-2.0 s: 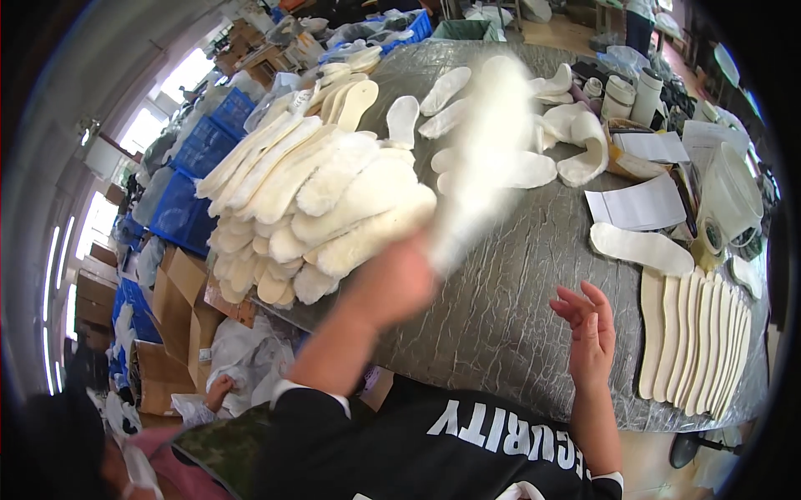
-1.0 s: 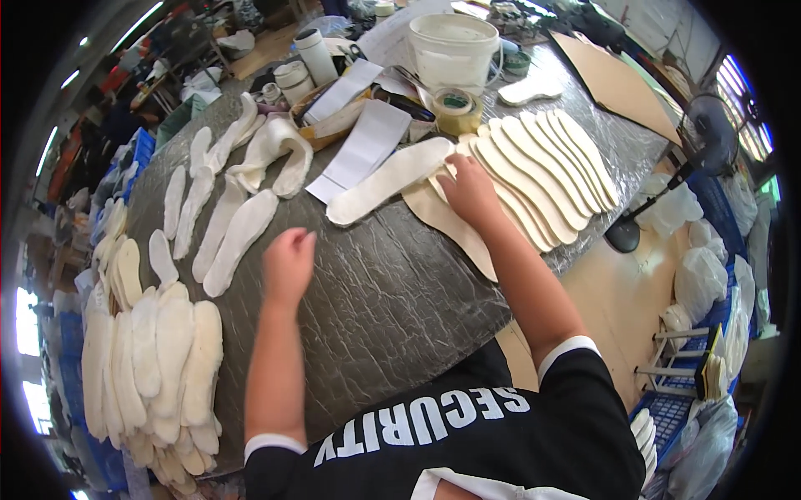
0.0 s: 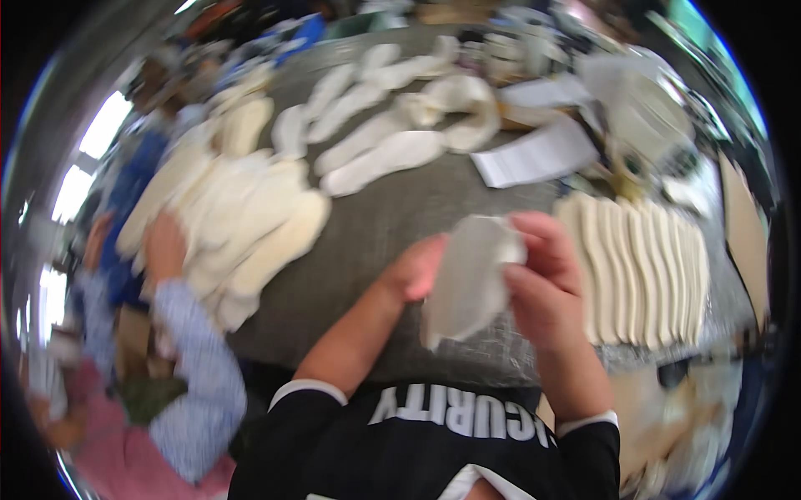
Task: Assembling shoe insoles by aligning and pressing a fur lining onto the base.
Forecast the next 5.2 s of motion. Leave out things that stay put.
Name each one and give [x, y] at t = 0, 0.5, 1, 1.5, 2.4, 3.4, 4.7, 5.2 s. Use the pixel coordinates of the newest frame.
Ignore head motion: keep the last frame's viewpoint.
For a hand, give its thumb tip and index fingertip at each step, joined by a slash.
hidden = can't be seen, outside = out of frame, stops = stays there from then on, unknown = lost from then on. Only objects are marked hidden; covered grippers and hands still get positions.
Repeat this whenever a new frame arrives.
white fur lining: [469, 278] [437, 303] [461, 308] [464, 303] [488, 311] stops
beige felt insole base: [701, 281] [701, 281] [701, 281] [701, 281] [701, 281] hidden [698, 287] [678, 240]
left hand: [435, 243]/[459, 242] [313, 289]/[362, 291] [320, 225]/[304, 212] [396, 278]/[397, 263] [246, 171]/[248, 162] [370, 489]/[419, 470] outside outside
right hand: [500, 280]/[500, 218] [527, 286]/[525, 259] [534, 312]/[536, 293] [523, 311]/[530, 292] [561, 308]/[577, 288] [567, 318]/[578, 307] [687, 337]/[691, 330] unknown

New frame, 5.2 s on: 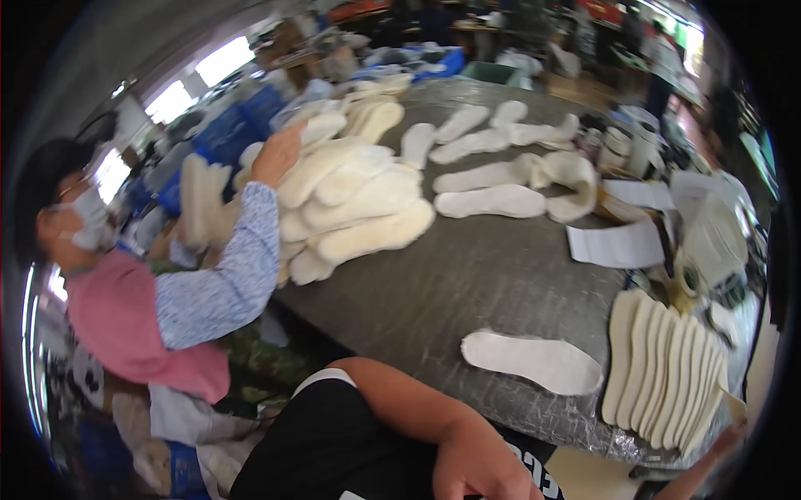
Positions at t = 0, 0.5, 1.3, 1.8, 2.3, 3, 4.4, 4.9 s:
white fur lining: [532, 360] [532, 360] [524, 366] [473, 361] [488, 366] stops
beige felt insole base: [708, 362] [684, 249] [398, 294] [410, 309] [459, 322] [457, 289] [479, 285] [475, 283]
left hand: outside [486, 478]/[529, 453] [354, 282]/[433, 292] [386, 338]/[400, 301] [423, 366]/[423, 307] [448, 280]/[463, 292] [464, 279]/[480, 290] [449, 267]/[481, 284]

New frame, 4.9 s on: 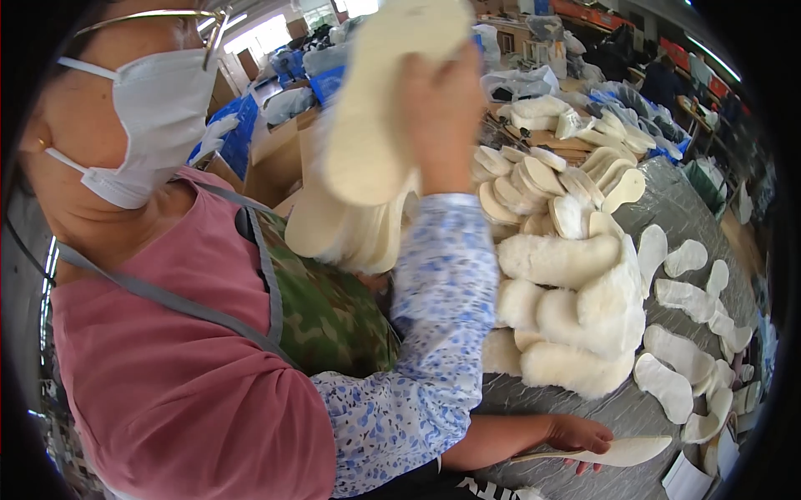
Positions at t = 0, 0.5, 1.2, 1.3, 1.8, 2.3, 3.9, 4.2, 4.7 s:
beige felt insole base: [601, 454] [605, 456] [603, 448] [605, 449] [608, 447] [610, 447] [607, 431] [585, 412] [587, 393]
left hand: [606, 449]/[604, 459] [634, 273]/[633, 289] [604, 448]/[607, 452] [604, 449]/[604, 453] [612, 445]/[606, 455] [606, 451]/[605, 456] [615, 417]/[615, 442] [575, 388]/[604, 417] [573, 380]/[599, 385]
right hand: [406, 63]/[440, 56] [469, 142]/[497, 137] [456, 91]/[469, 88] [351, 105]/[380, 96] [383, 177]/[389, 170] [347, 207]/[338, 199] outside/[593, 489] outside outside

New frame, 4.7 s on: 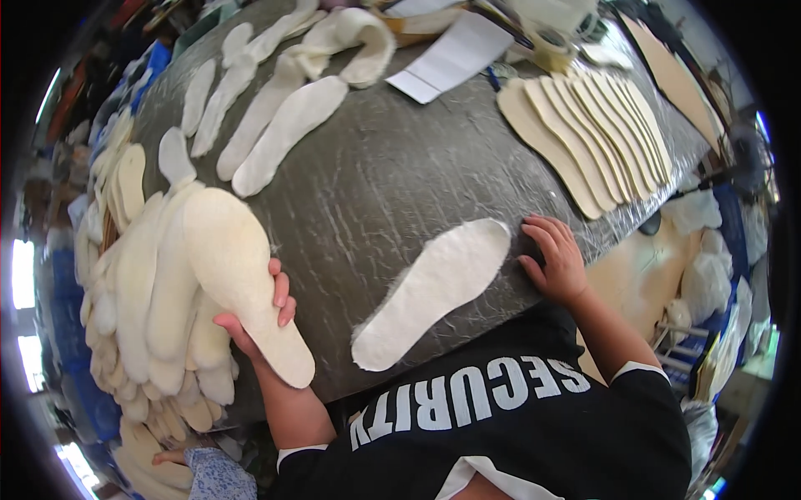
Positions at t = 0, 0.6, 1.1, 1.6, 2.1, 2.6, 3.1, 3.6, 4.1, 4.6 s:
white fur lining: [432, 290] [432, 290] [432, 290] [432, 290] hidden hidden hidden [399, 280] [403, 285] [405, 283]
beige felt insole base: [244, 281] [417, 283] [433, 278] [431, 277] [435, 277] [442, 271] [457, 284] [416, 306] stops
left hand: [208, 325]/[252, 250] [393, 338]/[388, 288] [409, 331]/[411, 281] [409, 330]/[409, 282] [413, 327]/[415, 280] [423, 319]/[422, 273] [453, 320]/[439, 292] [390, 328]/[373, 286] [365, 334]/[362, 313] [355, 316]/[352, 301]
right hand: [522, 260]/[526, 228] [508, 256]/[495, 237] [502, 261]/[490, 240] [501, 261]/[488, 241] [501, 261]/[488, 241] [503, 255]/[494, 236] [486, 319]/[460, 249] [468, 304]/[423, 244] [484, 317]/[436, 240] [486, 316]/[438, 238]

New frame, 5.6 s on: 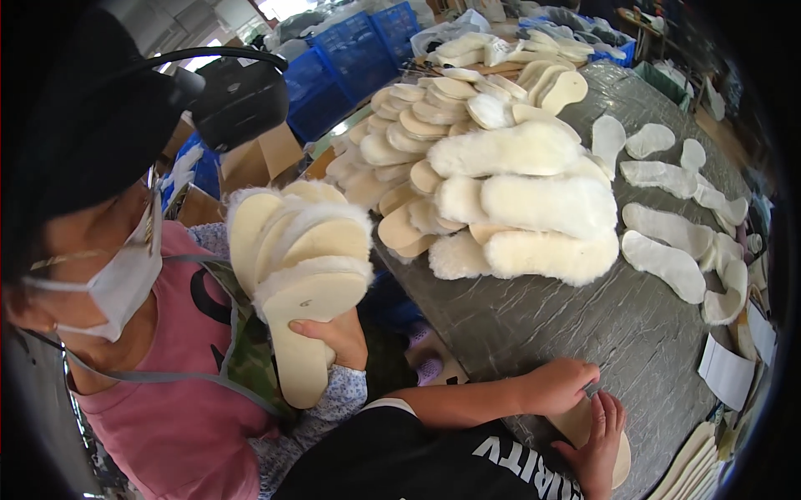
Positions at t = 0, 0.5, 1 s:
beige felt insole base: [579, 427] [573, 402] [578, 409]
left hand: [580, 393]/[590, 382] [562, 334]/[567, 331] [558, 377]/[554, 382]
right hand: [552, 449]/[596, 398] [559, 420]/[586, 378] [554, 425]/[596, 376]

